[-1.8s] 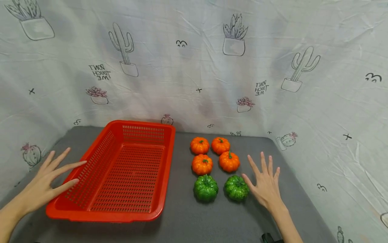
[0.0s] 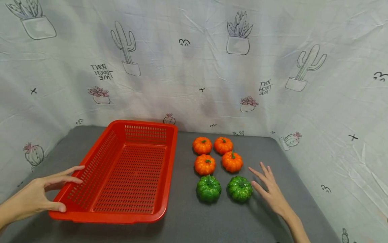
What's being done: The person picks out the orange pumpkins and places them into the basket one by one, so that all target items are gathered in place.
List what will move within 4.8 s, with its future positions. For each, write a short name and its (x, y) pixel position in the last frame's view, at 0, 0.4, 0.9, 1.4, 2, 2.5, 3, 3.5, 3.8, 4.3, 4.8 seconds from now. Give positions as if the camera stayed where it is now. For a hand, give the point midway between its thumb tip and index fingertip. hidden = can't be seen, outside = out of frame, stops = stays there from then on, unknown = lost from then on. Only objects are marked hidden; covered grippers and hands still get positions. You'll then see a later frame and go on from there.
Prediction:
small orange pumpkin: (232, 162) (232, 162) (232, 162) (232, 162) (232, 162) (232, 162) (232, 162) (231, 162) (232, 162) (236, 163) (243, 161)
right hand: (250, 177) (249, 179) (245, 185) (248, 180) (247, 171) (242, 166) (238, 163) (232, 160) (231, 161) (232, 163) (237, 159)

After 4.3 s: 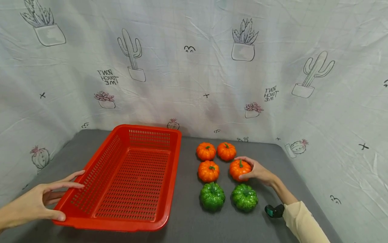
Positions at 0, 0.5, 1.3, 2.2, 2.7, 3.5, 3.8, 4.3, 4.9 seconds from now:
small orange pumpkin: (241, 170) (247, 168) (246, 164) (211, 149) (189, 143) (147, 128) (132, 129) (124, 136) (124, 149)
right hand: (236, 170) (242, 166) (238, 162) (202, 146) (179, 140) (136, 125) (120, 126) (112, 134) (113, 146)

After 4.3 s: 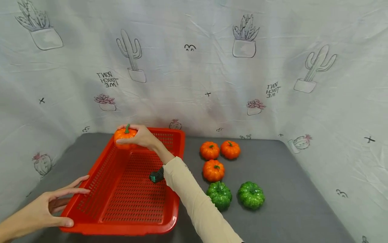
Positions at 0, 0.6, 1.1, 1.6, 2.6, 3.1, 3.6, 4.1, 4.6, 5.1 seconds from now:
small orange pumpkin: (126, 138) (127, 151) (129, 153) (132, 155) stops
right hand: (114, 136) (115, 149) (118, 151) (120, 154) (120, 155) (123, 156) (124, 156) (125, 154) stops

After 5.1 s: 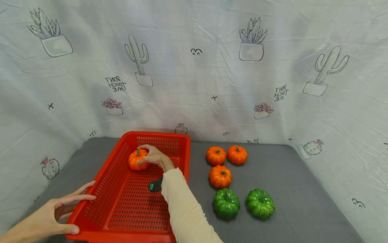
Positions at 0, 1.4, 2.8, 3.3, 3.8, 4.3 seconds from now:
right hand: (133, 157) (134, 156) (198, 133) (235, 145) (247, 147) (244, 146)

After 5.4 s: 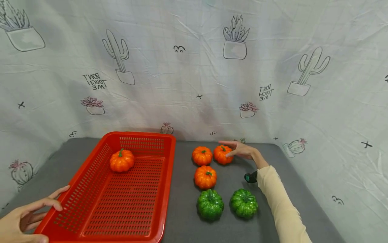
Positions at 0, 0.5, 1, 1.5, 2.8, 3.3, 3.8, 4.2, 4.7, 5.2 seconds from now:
small orange pumpkin: (223, 155) (222, 155) (229, 150) (224, 150) (175, 156) (156, 145) (148, 147) (148, 149) (149, 154) (146, 156)
left hand: (56, 216) (54, 218) (56, 217) (56, 218) (54, 219) (53, 220) (50, 222) stops
right hand: (221, 150) (217, 152) (222, 146) (216, 147) (167, 149) (148, 139) (140, 143) (141, 147) (142, 152) (141, 154)

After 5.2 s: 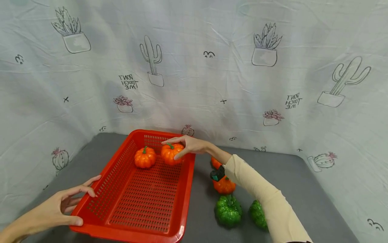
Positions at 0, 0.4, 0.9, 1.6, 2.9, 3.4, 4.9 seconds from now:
small orange pumpkin: (172, 154) (170, 155) (169, 159) (170, 161) (171, 163) stops
right hand: (166, 152) (164, 154) (163, 158) (165, 161) (166, 163) stops

